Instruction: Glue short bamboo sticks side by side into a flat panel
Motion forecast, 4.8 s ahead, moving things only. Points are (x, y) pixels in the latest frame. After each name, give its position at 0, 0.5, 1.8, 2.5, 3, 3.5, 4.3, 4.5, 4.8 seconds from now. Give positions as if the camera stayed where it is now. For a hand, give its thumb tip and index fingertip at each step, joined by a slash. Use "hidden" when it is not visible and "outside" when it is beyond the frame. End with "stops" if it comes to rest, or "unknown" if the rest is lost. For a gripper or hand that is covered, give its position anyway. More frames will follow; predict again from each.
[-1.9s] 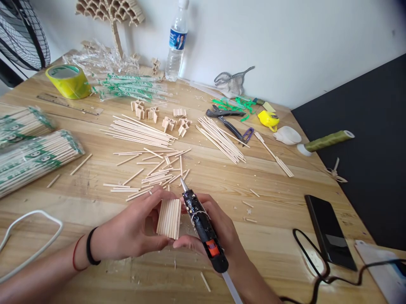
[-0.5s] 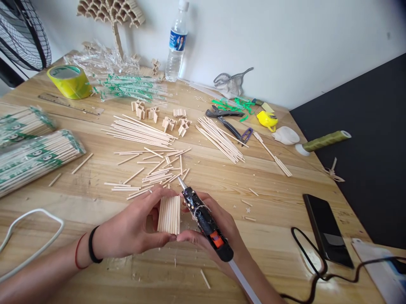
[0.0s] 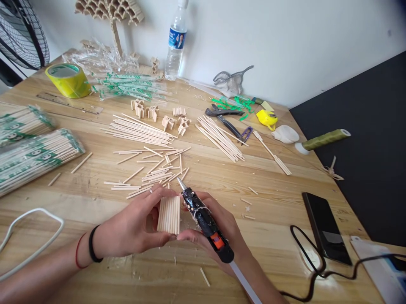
black hot glue gun: (206, 223) (206, 222) (201, 223) (203, 223) (203, 223) (203, 223) (197, 225) stops
right hand: (176, 231)/(183, 204) (176, 239)/(184, 207) (176, 234)/(186, 217) (176, 238)/(186, 211) (176, 235)/(187, 214) (177, 238)/(188, 214) (175, 234)/(183, 215) stops

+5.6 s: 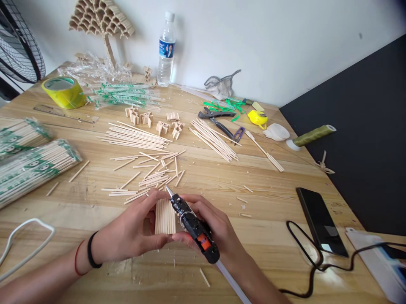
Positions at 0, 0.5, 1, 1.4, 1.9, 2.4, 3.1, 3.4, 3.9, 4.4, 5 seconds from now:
black hot glue gun: (192, 225) (192, 226) (191, 226) (192, 226) (191, 226) (190, 226) (189, 225) (189, 225) (188, 226) (189, 225) (260, 194)
left hand: (171, 235)/(174, 207) (171, 235)/(173, 209) (171, 235)/(172, 212) (173, 236)/(172, 213) (173, 237)/(172, 213) (173, 238)/(172, 214) (171, 238)/(171, 214) (172, 238)/(172, 214) (171, 238)/(171, 215) (171, 236)/(172, 211) (168, 238)/(179, 208)
right hand: (171, 238)/(177, 214) (171, 239)/(178, 217) (172, 239)/(179, 220) (173, 236)/(181, 222) (174, 234)/(182, 222) (174, 236)/(181, 224) (174, 235)/(179, 222) (173, 235)/(179, 221) (173, 235)/(179, 223) (172, 234)/(181, 223) (235, 184)/(227, 191)

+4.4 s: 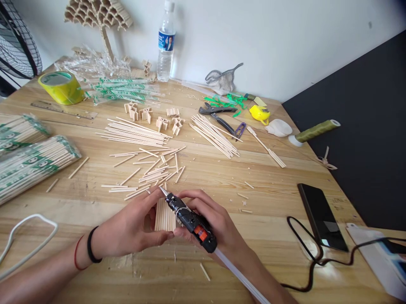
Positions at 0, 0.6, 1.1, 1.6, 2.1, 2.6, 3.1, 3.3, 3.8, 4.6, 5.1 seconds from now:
flat bamboo stick panel: (165, 215) (168, 218) (167, 219) (169, 221) (173, 230) (174, 232) (174, 232) (174, 233) (175, 232) (174, 233) (174, 237)
black hot glue gun: (189, 220) (262, 189) (255, 186) (251, 185) (240, 186) (228, 192) (218, 209) (216, 210) (213, 212) (210, 216) (211, 211)
left hand: (171, 232)/(172, 207) (169, 234)/(179, 205) (167, 235)/(179, 205) (169, 237)/(181, 207) (167, 244)/(186, 211) (166, 243)/(188, 211) (168, 249)/(190, 208) (169, 250)/(192, 209) (171, 253)/(192, 206) (174, 253)/(192, 207) (170, 250)/(192, 219)
right hand: (173, 230)/(181, 219) (236, 179)/(228, 187) (234, 175)/(227, 183) (230, 176)/(224, 186) (221, 179)/(213, 189) (208, 188)/(204, 199) (195, 204)/(199, 215) (192, 206)/(196, 216) (191, 208)/(195, 218) (189, 211)/(195, 220) (182, 218)/(195, 220)

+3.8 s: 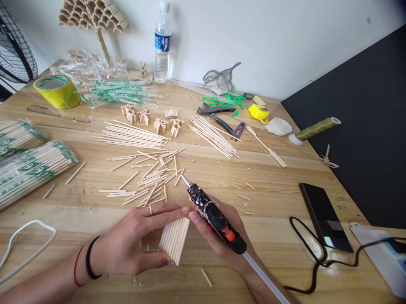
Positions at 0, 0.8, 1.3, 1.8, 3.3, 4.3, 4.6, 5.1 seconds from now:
flat bamboo stick panel: (174, 238) (174, 239) (174, 243) (172, 244) (168, 224) (165, 214) stops
black hot glue gun: (213, 216) (211, 220) (211, 215) (205, 219) (215, 203) (201, 209) stops
left hand: (171, 259)/(192, 211) (174, 259)/(192, 212) (170, 256)/(192, 224) (167, 252)/(192, 224) (173, 250)/(177, 205) (166, 227)/(173, 191) (167, 228)/(174, 191) (169, 230)/(174, 193)
right hand: (190, 212)/(195, 223) (189, 216)/(195, 226) (182, 223)/(195, 225) (175, 229)/(193, 230) (192, 208)/(193, 209) (177, 221)/(184, 226) (177, 222)/(183, 229) (176, 225)/(182, 232)

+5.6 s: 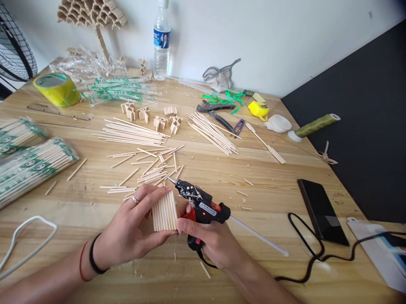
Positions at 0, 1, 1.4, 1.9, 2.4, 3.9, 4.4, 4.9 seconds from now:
flat bamboo stick panel: (164, 212) (171, 222) (166, 217) (159, 200) stops
black hot glue gun: (200, 203) (206, 201) (207, 200) (218, 208) (215, 219) (215, 218) (216, 213) (217, 208)
left hand: (171, 226)/(173, 188) (171, 237)/(179, 200) (171, 235)/(177, 196) (160, 218)/(172, 185) (161, 216)/(173, 184) (161, 222)/(171, 185) stops
right hand: (177, 221)/(181, 227) (179, 214)/(185, 219) (187, 203)/(186, 215) (199, 218)/(201, 222) (194, 235)/(203, 234) (197, 229)/(206, 240) (197, 222)/(198, 228) (196, 216)/(197, 225)

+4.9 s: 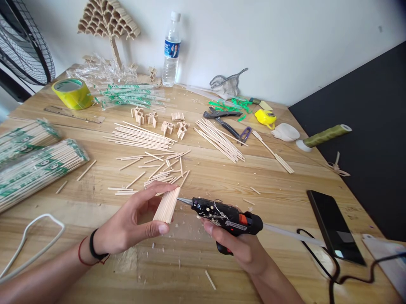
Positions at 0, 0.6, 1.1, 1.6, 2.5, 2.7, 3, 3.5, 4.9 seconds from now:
flat bamboo stick panel: (167, 205) (166, 206) (167, 205) (166, 205) (167, 206) (167, 206) (166, 203) (145, 184) (175, 195)
black hot glue gun: (224, 216) (223, 214) (224, 215) (223, 215) (223, 210) (222, 209) (223, 201) (204, 179) (230, 189)
short bamboo stick: hidden hidden hidden hidden hidden hidden (170, 207) (170, 207) (213, 185)
left hand: (170, 227)/(180, 190) (169, 227)/(180, 190) (170, 228)/(180, 189) (169, 226)/(180, 189) (169, 228)/(179, 190) (169, 226)/(179, 189) (166, 223)/(177, 188) (154, 200)/(151, 171) (181, 209)/(182, 180)
right hand: (203, 223)/(203, 232) (203, 220)/(204, 229) (204, 223)/(202, 228) (203, 219)/(205, 232) (204, 216)/(202, 226) (203, 215)/(199, 221) (205, 204)/(209, 217) (188, 188)/(196, 184) (213, 196)/(214, 177)

